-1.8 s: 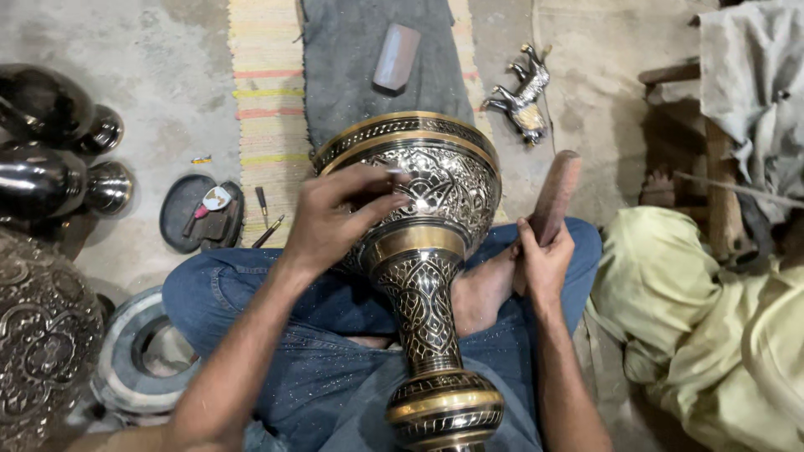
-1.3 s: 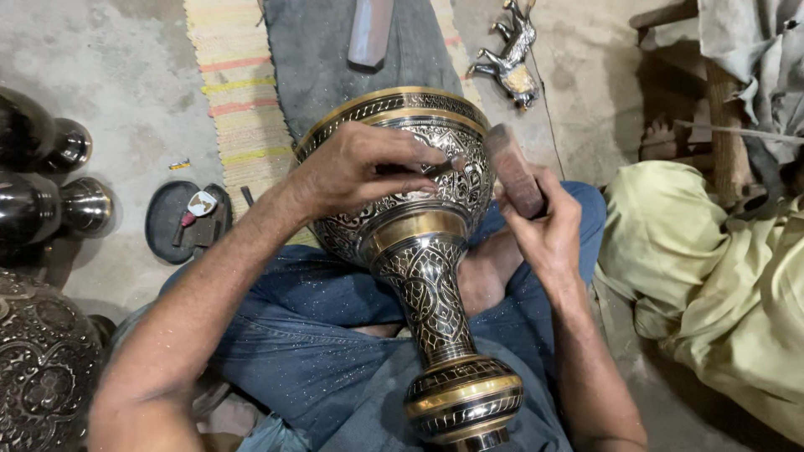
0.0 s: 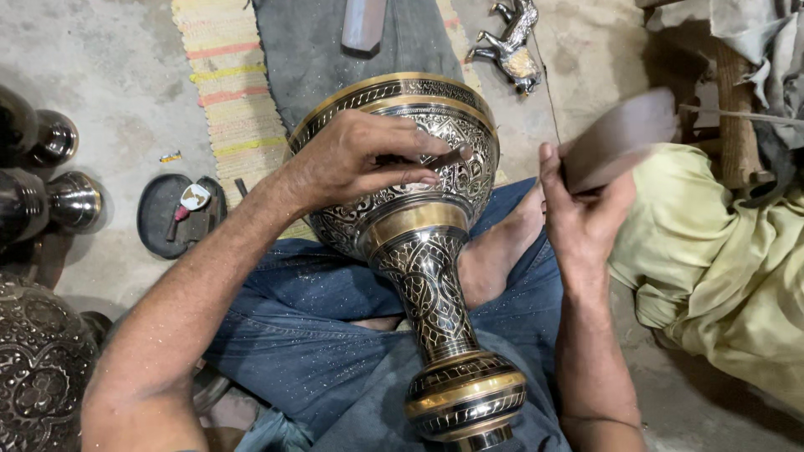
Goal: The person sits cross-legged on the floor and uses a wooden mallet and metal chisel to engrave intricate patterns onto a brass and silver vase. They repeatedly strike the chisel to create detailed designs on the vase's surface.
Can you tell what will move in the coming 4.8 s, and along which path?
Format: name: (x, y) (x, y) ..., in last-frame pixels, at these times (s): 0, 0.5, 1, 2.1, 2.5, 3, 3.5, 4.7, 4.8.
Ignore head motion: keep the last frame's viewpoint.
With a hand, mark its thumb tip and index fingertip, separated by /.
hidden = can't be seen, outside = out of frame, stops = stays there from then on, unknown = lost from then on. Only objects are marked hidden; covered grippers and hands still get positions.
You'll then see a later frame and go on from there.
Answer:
wooden mallet stick: (605, 148) (540, 163) (537, 171) (537, 174) (534, 171) (550, 181) (602, 224) (540, 215) (618, 222)
small metal chisel: (446, 157) (450, 157) (444, 163) (446, 162) (447, 159) (460, 166) (469, 189) (468, 199) (469, 198)
left hand: (430, 183)/(448, 151) (429, 182)/(449, 152) (434, 182)/(456, 151) (434, 182)/(460, 150) (435, 181)/(459, 151) (440, 187)/(455, 158) (445, 202)/(470, 184) stops
right hand: (547, 150)/(568, 148) (541, 177)/(554, 165) (551, 174)/(557, 165) (548, 180)/(561, 166) (539, 181)/(548, 165) (528, 185)/(555, 180) (546, 185)/(567, 191) (537, 180)/(550, 184) (575, 181)/(587, 187)

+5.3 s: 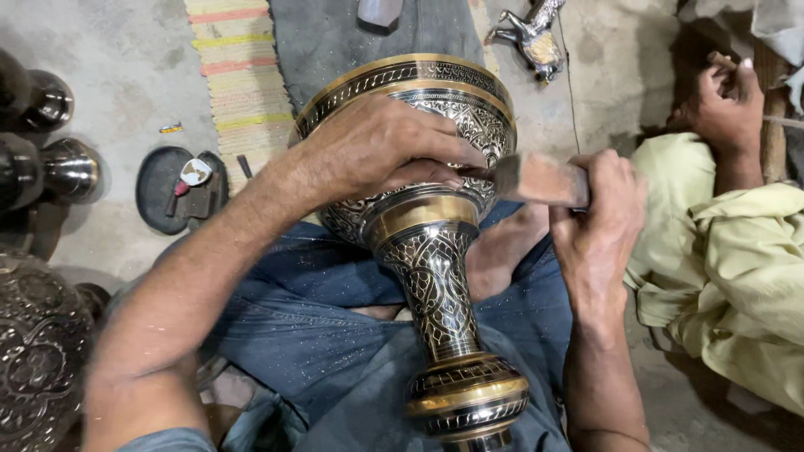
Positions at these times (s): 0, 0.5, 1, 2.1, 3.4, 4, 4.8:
wooden mallet stick: (555, 183) (533, 152) (499, 59) outside (491, 12) (499, 27) (528, 31)
small metal chisel: (472, 172) (371, 171) (387, 175) hidden (387, 171) (390, 174) hidden
left hand: (450, 184)/(477, 163) (398, 162)/(386, 150) (408, 159)/(387, 164) (408, 161)/(390, 144) (409, 158)/(395, 160) (407, 161)/(393, 146) (411, 167)/(383, 138)
right hand: (560, 192)/(575, 172) (530, 174)/(544, 150) (507, 68)/(477, 27) (491, 18)/outside (492, 30)/outside (508, 25)/outside (525, 32)/(524, 1)

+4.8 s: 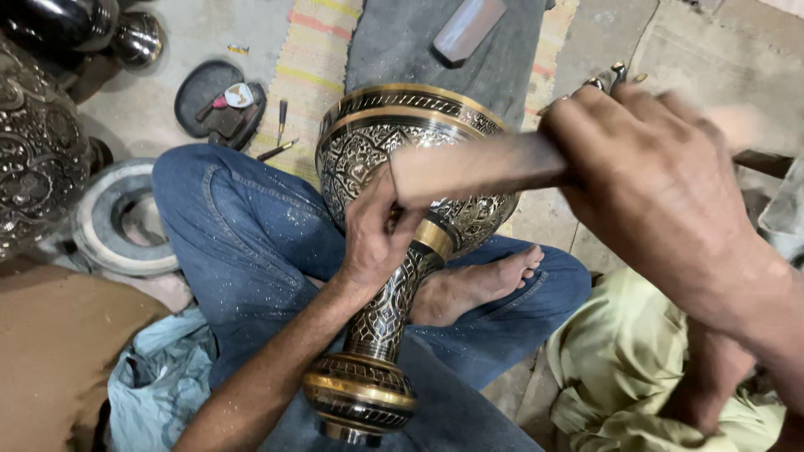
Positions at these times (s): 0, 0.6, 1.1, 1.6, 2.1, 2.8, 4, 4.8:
wooden mallet stick: (565, 156) (573, 155) (579, 153) (566, 155) (552, 152) (546, 141) (546, 155) (537, 147)
small metal chisel: hidden hidden (402, 192) (375, 188) hidden hidden hidden (425, 179)
left hand: (420, 200)/(410, 164) (418, 200)/(411, 169) (425, 190)/(418, 171) (395, 183)/(394, 173) (407, 206)/(396, 184) (403, 214)/(375, 189) (408, 212)/(394, 193) (447, 187)/(440, 170)
right hand: (564, 154)/(574, 132) (569, 151)/(581, 131) (580, 157)/(581, 133) (558, 150)/(574, 122) (550, 155)/(538, 126) (513, 163)/(488, 121) (515, 164)/(503, 131) (541, 160)/(556, 127)

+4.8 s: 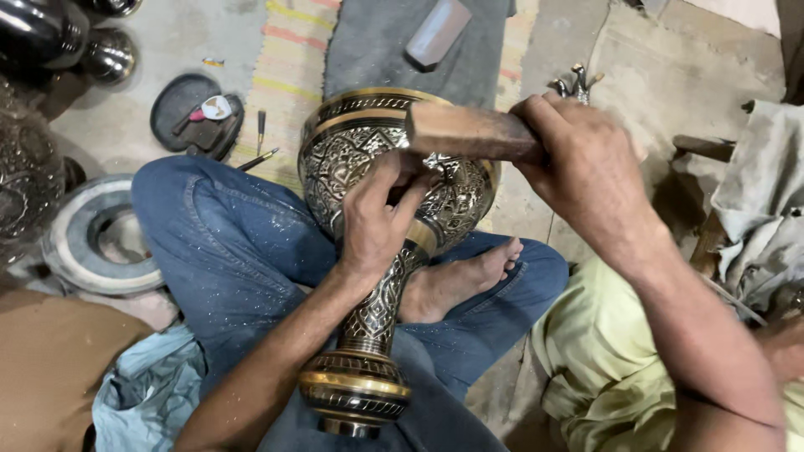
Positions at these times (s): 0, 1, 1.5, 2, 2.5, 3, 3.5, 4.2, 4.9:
wooden mallet stick: (509, 138) (541, 123) (577, 122) (549, 130) (558, 131) (566, 132) (578, 135) (591, 135) (484, 174)
small metal chisel: (407, 173) (404, 181) (398, 189) (402, 185) (407, 184) (403, 189) (402, 196) (403, 200) (289, 185)
left hand: (428, 180)/(421, 164) (431, 179)/(415, 175) (431, 177)/(415, 160) (431, 179)/(413, 189) (434, 181)/(423, 169) (431, 180)/(420, 165) (429, 179)/(418, 159) (429, 186)/(417, 163) (316, 182)/(294, 174)
right hand: (513, 150)/(524, 119) (529, 120)/(545, 89) (562, 120)/(550, 88) (542, 140)/(556, 102) (556, 122)/(564, 108) (555, 138)/(566, 103) (557, 123)/(565, 109) (572, 120)/(570, 102) (445, 202)/(498, 167)

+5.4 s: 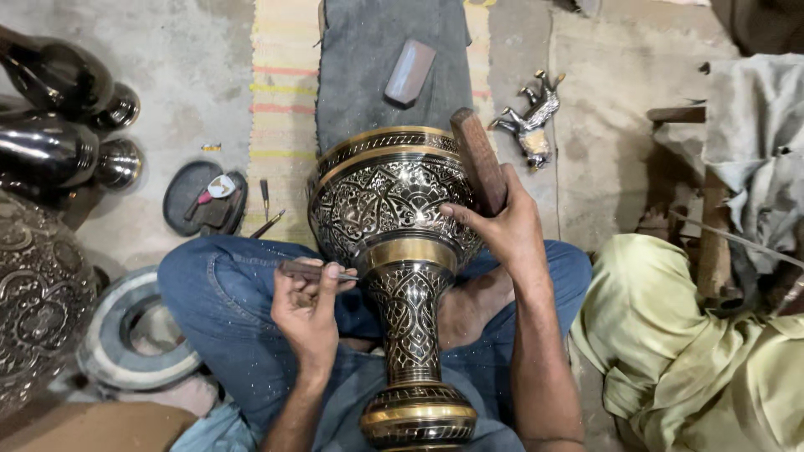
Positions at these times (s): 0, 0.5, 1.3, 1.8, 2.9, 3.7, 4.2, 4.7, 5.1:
engraved brass and silver vase: (407, 254) (405, 254) (407, 248) (406, 253) (416, 252) (411, 251) (424, 254) (447, 258) (430, 264)
wooden mallet stick: (484, 173) (482, 171) (533, 188) (523, 206) (530, 204) (509, 203) (513, 205) (519, 257) (527, 240)
small metal chisel: (314, 271) (324, 241) (270, 225) (283, 223) (278, 212) (292, 159) (381, 147) (479, 156) (411, 95)
left hand: (330, 266)/(319, 263) (340, 242)/(330, 228) (286, 223)/(274, 214) (297, 221)/(286, 214) (288, 210)/(282, 202) (300, 162)/(297, 166) (404, 167)/(399, 146) (483, 185)/(483, 158) (433, 121)/(423, 113)
right hand: (444, 208)/(479, 174) (450, 204)/(480, 175) (506, 184)/(507, 190) (509, 193)/(509, 198) (514, 194)/(517, 195) (489, 189)/(489, 188) (493, 186)/(503, 182) (493, 249)/(505, 240) (497, 244)/(505, 242)

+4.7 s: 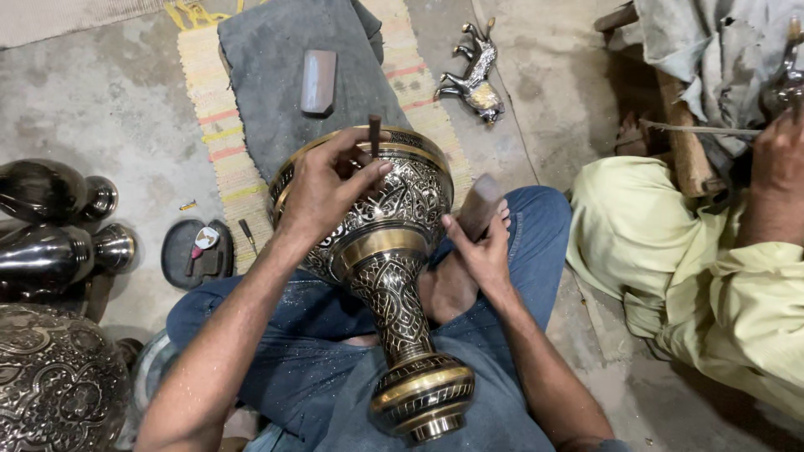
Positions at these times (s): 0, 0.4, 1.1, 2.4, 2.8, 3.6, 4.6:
engraved brass and silver vase: (379, 247) (377, 256) (373, 252) (373, 252) (373, 252) (373, 252) (380, 265)
wooden mallet stick: (474, 220) (480, 199) (495, 188) (487, 189) (475, 192) (482, 188) (475, 197)
small metal chisel: (374, 141) (293, 106) hidden hidden hidden hidden (396, 158)
left hand: (387, 167)/(383, 141) (324, 123)/(313, 118) (304, 127)/(306, 116) (293, 106)/(297, 96) (284, 96)/(296, 95) (294, 91)/(298, 82) (404, 181)/(399, 155)
right hand: (444, 220)/(457, 207) (452, 213)/(462, 208) (469, 189)/(474, 191) (461, 193)/(467, 191) (454, 195)/(461, 194) (455, 195)/(463, 195) (450, 204)/(459, 200)

